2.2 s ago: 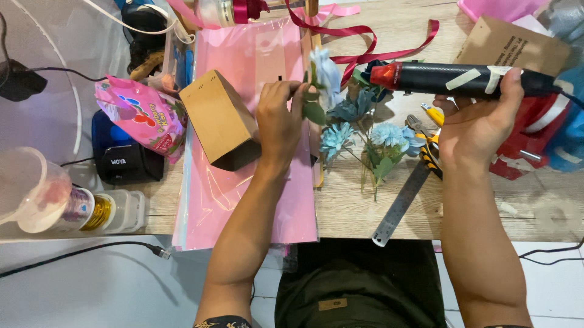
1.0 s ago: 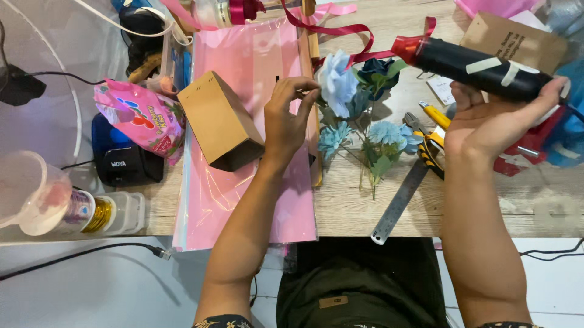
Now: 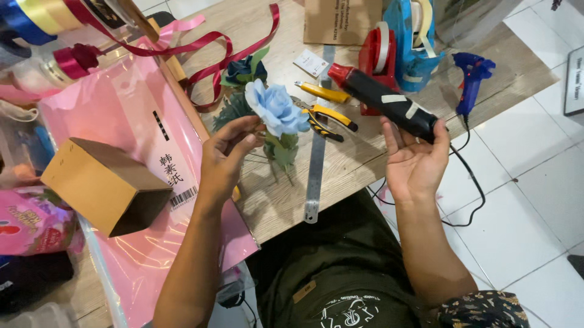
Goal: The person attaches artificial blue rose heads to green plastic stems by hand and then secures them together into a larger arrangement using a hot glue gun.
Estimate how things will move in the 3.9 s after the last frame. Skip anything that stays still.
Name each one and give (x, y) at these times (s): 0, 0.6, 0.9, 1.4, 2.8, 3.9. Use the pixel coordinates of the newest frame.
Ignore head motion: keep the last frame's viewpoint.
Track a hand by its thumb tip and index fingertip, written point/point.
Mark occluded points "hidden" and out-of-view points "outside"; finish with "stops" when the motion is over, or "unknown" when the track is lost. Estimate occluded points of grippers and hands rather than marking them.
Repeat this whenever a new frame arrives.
black and red heat gun: (385, 100) (343, 99) (335, 106) (333, 111) stops
light blue artificial rose with leaves: (276, 109) (264, 102) (250, 93) (172, 75) (167, 86) (178, 75)
left hand: (256, 136)/(255, 118) (242, 127)/(238, 112) (233, 122)/(229, 109) (177, 112)/(178, 103) (177, 114)/(184, 112) (188, 116)/(183, 102)
right hand: (441, 120)/(419, 123) (387, 106)/(369, 115) (375, 121)/(356, 132) (186, 127)/(202, 120) (199, 139)/(198, 134) (204, 131)/(203, 131)

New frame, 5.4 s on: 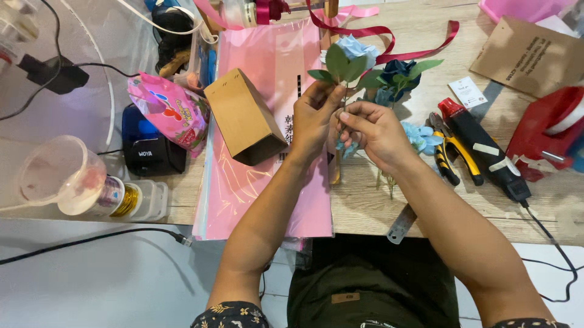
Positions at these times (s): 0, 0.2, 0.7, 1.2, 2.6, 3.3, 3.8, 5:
light blue artificial rose with leaves: (354, 57) (352, 58) (368, 44) (349, 58) (355, 87) (352, 88) (366, 99) (365, 95)
left hand: (342, 87)/(338, 81) (346, 87)/(341, 78) (355, 92)/(350, 92) (348, 90)/(348, 84) (343, 98)/(343, 89) (341, 96)/(339, 101) (343, 98)/(347, 100) (340, 99)/(344, 91)
right hand: (342, 114)/(340, 115) (345, 112)/(344, 114) (359, 100)/(356, 100) (343, 114)/(343, 110) (360, 101)/(365, 104) (357, 109)/(340, 111) (378, 96)/(389, 81) (393, 104)/(409, 68)

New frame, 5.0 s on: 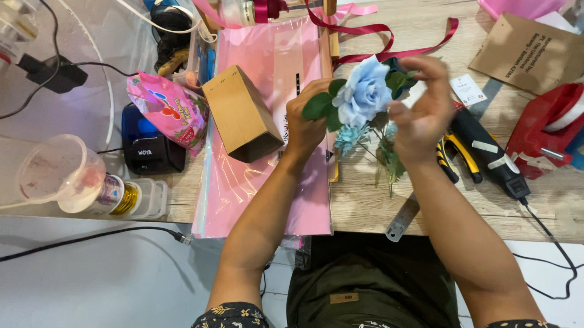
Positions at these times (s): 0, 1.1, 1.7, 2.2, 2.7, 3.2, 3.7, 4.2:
light blue artificial rose with leaves: (363, 92) (366, 105) (367, 90) (367, 92) (360, 97) (363, 88) (361, 95) (363, 94)
left hand: (338, 96)/(342, 88) (354, 107)/(352, 97) (352, 109)/(351, 116) (352, 104)/(355, 102) (348, 110)/(349, 101) (346, 101)/(350, 92) (349, 108)/(355, 103) (351, 106)/(358, 95)
right hand: (390, 100)/(406, 64) (350, 103)/(388, 62) (404, 80)/(426, 63) (372, 94)/(408, 66) (343, 110)/(385, 68) (402, 79)/(427, 62) (379, 100)/(399, 62) (364, 109)/(383, 68)

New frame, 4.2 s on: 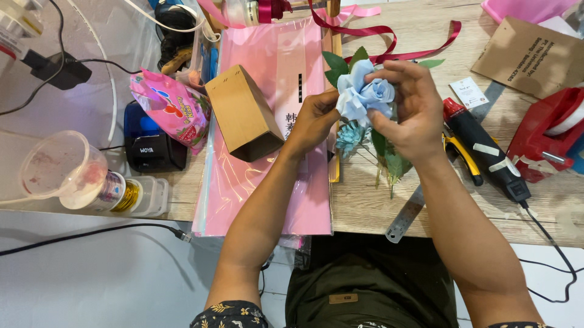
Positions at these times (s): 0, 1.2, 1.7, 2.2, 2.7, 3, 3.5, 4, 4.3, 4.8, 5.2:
light blue artificial rose with leaves: (365, 94) (365, 96) (363, 93) (357, 86) (365, 94) (366, 92) (363, 89) (347, 74) (337, 61) (328, 54) (348, 66)
left hand: (353, 106)/(360, 95) (353, 108)/(359, 95) (351, 101)/(358, 93) (346, 96)/(351, 85) (352, 104)/(356, 94) (347, 99)/(354, 92) (350, 97)/(356, 90) (337, 87)/(341, 78) (332, 82)/(330, 66) (327, 81)/(326, 65) (346, 92)/(349, 83)
right hand: (366, 109)/(386, 68) (373, 105)/(390, 69) (353, 107)/(372, 74) (368, 98)/(390, 81) (379, 93)/(394, 75) (363, 101)/(392, 72) (362, 101)/(401, 66) (364, 98)/(365, 98) (378, 95)/(378, 95) (342, 116)/(345, 111) (353, 114)/(354, 104)

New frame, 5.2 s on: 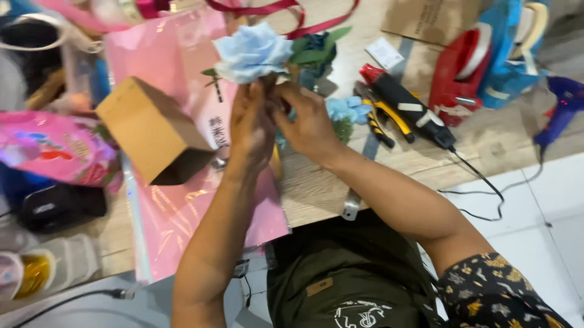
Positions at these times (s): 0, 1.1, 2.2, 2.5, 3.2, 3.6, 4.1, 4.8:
light blue artificial rose with leaves: (252, 55) (216, 36) outside outside outside outside outside outside
left hand: (259, 84)/(261, 72) (254, 72)/(254, 69) outside outside outside outside (565, 4)/outside outside
right hand: (273, 106)/(271, 95) (290, 100)/(287, 91) outside outside outside outside unknown

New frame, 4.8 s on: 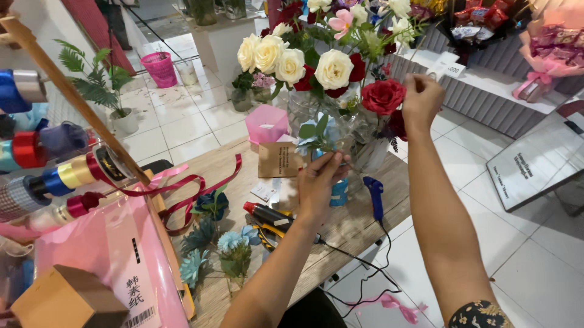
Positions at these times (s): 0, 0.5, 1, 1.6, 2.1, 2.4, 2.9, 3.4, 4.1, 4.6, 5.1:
light blue artificial rose with leaves: (317, 136) (341, 94) (358, 98) (338, 96) (335, 99) (334, 98) (333, 98) (341, 135) (121, 235) (103, 245) (107, 261)
thin wooden stick: hidden hidden hidden hidden hidden hidden (402, 91) (419, 142) (180, 221) (179, 236) (182, 241)
left hand: (341, 154)/(343, 151) (368, 102)/(369, 102) (377, 115)/(385, 118) (358, 109)/(362, 105) (353, 111)/(358, 111) (351, 109)/(359, 114) (352, 109)/(358, 114) (359, 154)/(371, 158) (154, 241)/(163, 239) (144, 252)/(147, 251) (170, 247)/(171, 241)
right hand: (409, 75)/(405, 78) (378, 119)/(365, 106) (394, 108)/(396, 107) (387, 103)/(388, 98) (389, 105)/(387, 100) (385, 105)/(383, 101) (396, 90)/(400, 85) (484, 89)/(485, 97) (190, 224)/(175, 221) (180, 237)/(173, 237) (182, 245)/(175, 243)

